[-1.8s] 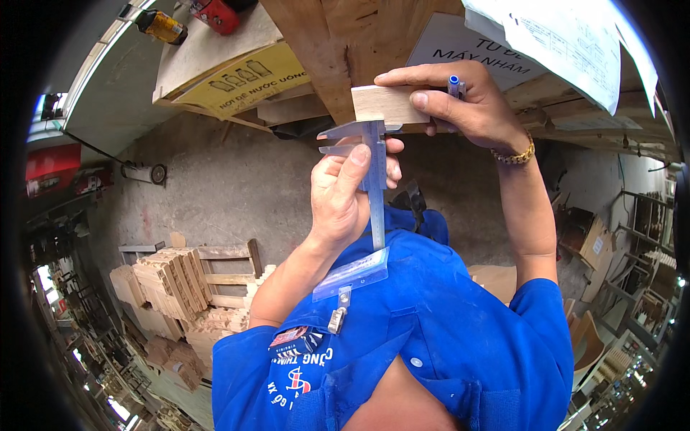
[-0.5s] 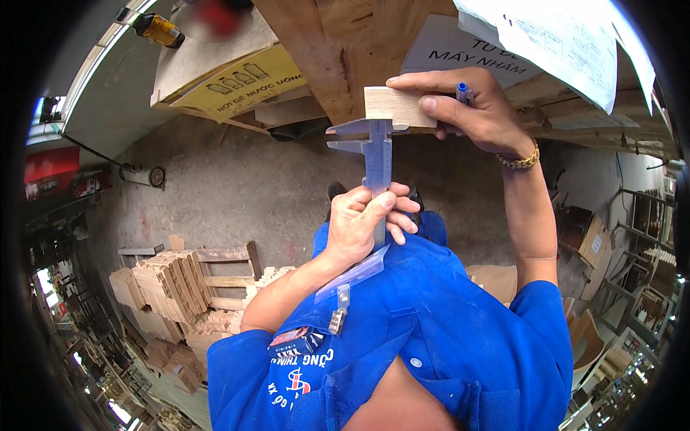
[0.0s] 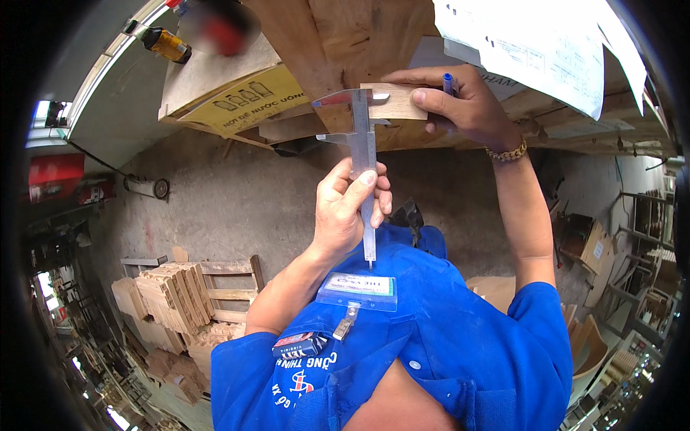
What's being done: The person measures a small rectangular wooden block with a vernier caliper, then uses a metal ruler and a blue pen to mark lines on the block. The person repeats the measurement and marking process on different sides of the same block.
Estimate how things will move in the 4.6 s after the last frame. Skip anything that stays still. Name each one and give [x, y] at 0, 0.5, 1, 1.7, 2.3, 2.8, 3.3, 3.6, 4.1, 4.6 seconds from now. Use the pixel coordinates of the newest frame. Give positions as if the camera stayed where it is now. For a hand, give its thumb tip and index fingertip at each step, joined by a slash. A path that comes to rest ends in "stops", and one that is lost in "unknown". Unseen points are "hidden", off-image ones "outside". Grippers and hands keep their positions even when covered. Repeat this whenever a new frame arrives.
small rectangular wooden block: [395, 101] [393, 112] [390, 115] [376, 108] [380, 118] [382, 118] [384, 123] [383, 118] stops
metal vernier caliper: [365, 162] [371, 171] [369, 178] [368, 183] stops
blue ballpoint pen: [448, 86] [444, 103] [431, 91] [424, 80] [422, 91] [424, 92] [426, 99] [421, 110] [417, 108] [416, 106]
left hand: [368, 171]/[381, 168] [372, 184]/[386, 169] [354, 169]/[378, 156] [342, 158]/[380, 167] [345, 166]/[380, 154] unknown
right hand: [413, 94]/[385, 83] [409, 110]/[381, 96] [399, 102]/[377, 99] [386, 93]/[366, 90] [384, 103]/[370, 100] [386, 105]/[371, 102] [387, 115]/[373, 105] [371, 137]/[367, 106] [367, 135]/[368, 108] [367, 134]/[366, 110]

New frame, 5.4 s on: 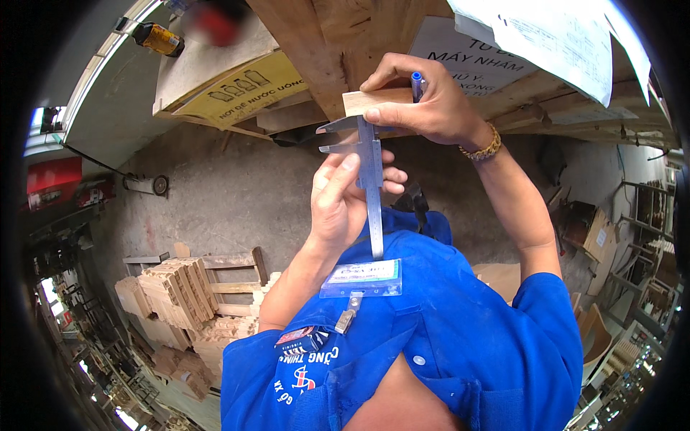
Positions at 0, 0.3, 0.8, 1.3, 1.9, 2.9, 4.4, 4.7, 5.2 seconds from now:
small rectangular wooden block: [378, 99] [373, 101] [368, 104] [363, 99] [359, 100] [358, 104] [371, 107] [367, 106] [367, 102]
blue ballpoint pen: [416, 89] [412, 89] [454, 85] [407, 99] [406, 109] [407, 113] [397, 85] [405, 83] [442, 103]
left hand: [346, 152]/[372, 137] [347, 128]/[350, 105] [346, 124]/[349, 103] [345, 121]/[347, 101] [343, 119]/[345, 98] [343, 122]/[347, 103] [350, 126]/[355, 103] [346, 126]/[350, 103] [346, 123]/[348, 100]
right hand: [367, 119]/[365, 95] [362, 120]/[361, 97] [399, 81]/[392, 50] [379, 105]/[350, 64] [383, 122]/[360, 85] [390, 128]/[358, 87] [358, 46]/[361, 60] [417, 29]/[382, 53] [394, 101]/[387, 68]

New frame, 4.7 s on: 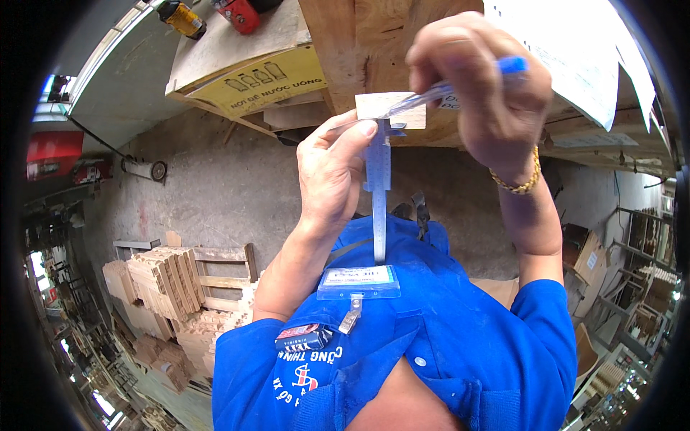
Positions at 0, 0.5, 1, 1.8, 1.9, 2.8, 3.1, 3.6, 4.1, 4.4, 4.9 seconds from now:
small rectangular wooden block: [391, 109] [391, 105] [390, 104] [392, 102] [391, 97] [213, 57] [213, 57] [213, 57] [205, 74] stops
metal vernier caliper: [378, 179] [379, 176] [378, 175] [378, 174] [379, 173] [183, 103] [166, 107] [200, 91] [252, 132] [256, 84] [215, 97]
blue ballpoint pen: [444, 89] [461, 114] [452, 117] [458, 114] [457, 110] [207, 127] [199, 124] [199, 90] [273, 132] [252, 132] [228, 120]
left hand: [368, 125]/[373, 105] [368, 123]/[371, 102] [365, 124]/[371, 104] [368, 130]/[369, 110] [368, 134]/[368, 113] [171, 102]/[170, 86] [153, 117]/[141, 88] [178, 90]/[181, 60] [195, 95]/[204, 58] [212, 104]/[199, 69] [202, 92]/[187, 74]
right hand: [467, 45]/[423, 60] [417, 107]/[414, 76] [411, 112]/[397, 85] [415, 111]/[403, 87] [414, 110]/[403, 87] [197, 137]/[201, 104] [189, 138]/[184, 106] [190, 109]/[207, 72] [289, 103]/[327, 88] [268, 104]/[279, 101] [226, 107]/[238, 111]

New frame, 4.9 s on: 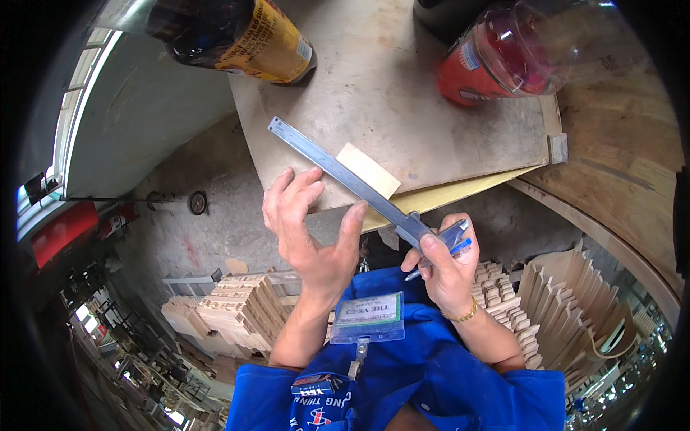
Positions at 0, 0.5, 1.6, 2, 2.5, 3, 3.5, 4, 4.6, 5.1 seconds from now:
metal vernier caliper: [372, 196] [362, 192] [358, 192] stops
blue ballpoint pen: [442, 259] [435, 245] [432, 245] [432, 245] [481, 251] [446, 192] [411, 158] [408, 154] [430, 170] [443, 200]
left hand: [361, 204]/[320, 179] [356, 202]/[334, 180] [354, 203]/[335, 183] [355, 200]/[337, 179] [358, 200]/[339, 186] stops
right hand: [425, 233]/[441, 234] [409, 221]/[421, 221] [404, 222]/[419, 222] [402, 224]/[421, 223] [488, 228]/[482, 210] [441, 197]/[443, 184] [390, 150]/[395, 151] [387, 144]/[389, 147] [398, 158]/[405, 163] [419, 188]/[429, 190]

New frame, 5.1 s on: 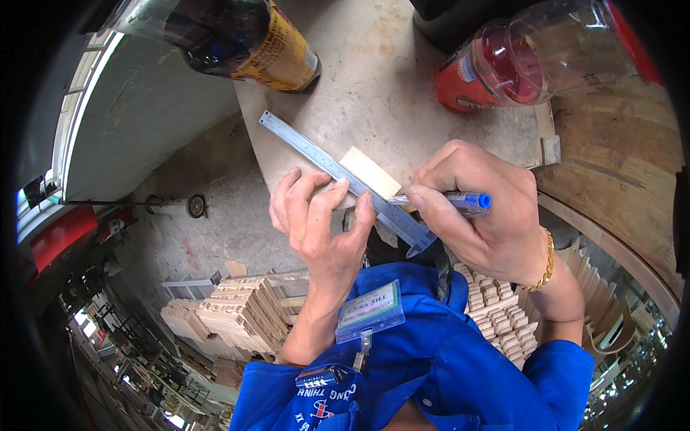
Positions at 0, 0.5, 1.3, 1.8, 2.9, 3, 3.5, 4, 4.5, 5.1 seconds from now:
small rectangular wooden block: [370, 175] [370, 175] [370, 175] [370, 175] [351, 190] [381, 295] [364, 391] [362, 371] stops
metal vernier caliper: [359, 190] [360, 189] [362, 187] [370, 207] [466, 299] [449, 331] [429, 366] [440, 360] [437, 357] [436, 352]
blue ballpoint pen: [442, 200] [390, 143] [501, 233] [461, 246] [469, 324] [454, 353] [435, 383] [443, 376] stops
left hand: [364, 198]/[346, 188] [364, 197]/[346, 184] [350, 191]/[341, 181] [335, 224]/[339, 190] [361, 209]/[366, 175] [391, 306]/[393, 268] [387, 394]/[380, 356] [389, 379]/[378, 336] [381, 382]/[373, 341] [385, 380]/[379, 337]
right hand: [419, 190]/[429, 192] [354, 163]/[397, 156] [466, 225]/[482, 211] [427, 242]/[432, 234] [443, 312]/[487, 287] [429, 339]/[472, 318] [425, 366]/[455, 359] [434, 355]/[461, 354] [445, 354]/[471, 351] [443, 351]/[471, 346]

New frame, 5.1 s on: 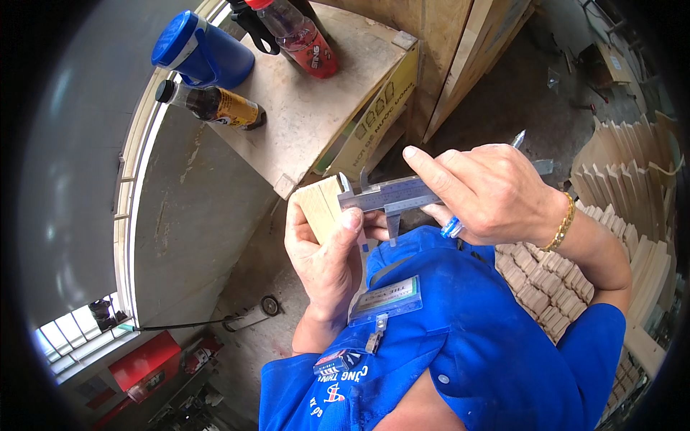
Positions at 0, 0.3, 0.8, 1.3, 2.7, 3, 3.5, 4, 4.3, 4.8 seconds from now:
small rectangular wooden block: [322, 207] [324, 210] [323, 217] [324, 213] [320, 193] [311, 177] [304, 165] [338, 156] [343, 156] [344, 157]
metal vernier caliper: [415, 193] [417, 195] [415, 201] [416, 200] [396, 192] [387, 187] [366, 220] [387, 215] stops
blue ballpoint pen: [455, 224] [457, 229] [456, 235] [453, 233] [422, 225] [408, 218] [398, 230] [417, 223] stops
left hand: [351, 210]/[332, 184] [352, 214]/[334, 187] [351, 220]/[333, 193] [343, 213]/[336, 189] [336, 186]/[342, 189] [332, 170]/[338, 180] [319, 173]/[322, 180] [355, 171]/[356, 173] stops
right hand: [443, 205]/[412, 149] [444, 209]/[417, 155] [440, 213]/[415, 161] [438, 214]/[413, 163] [403, 207]/[395, 162] [386, 203]/[385, 160] [369, 232]/[359, 191] [388, 226]/[378, 189] stops

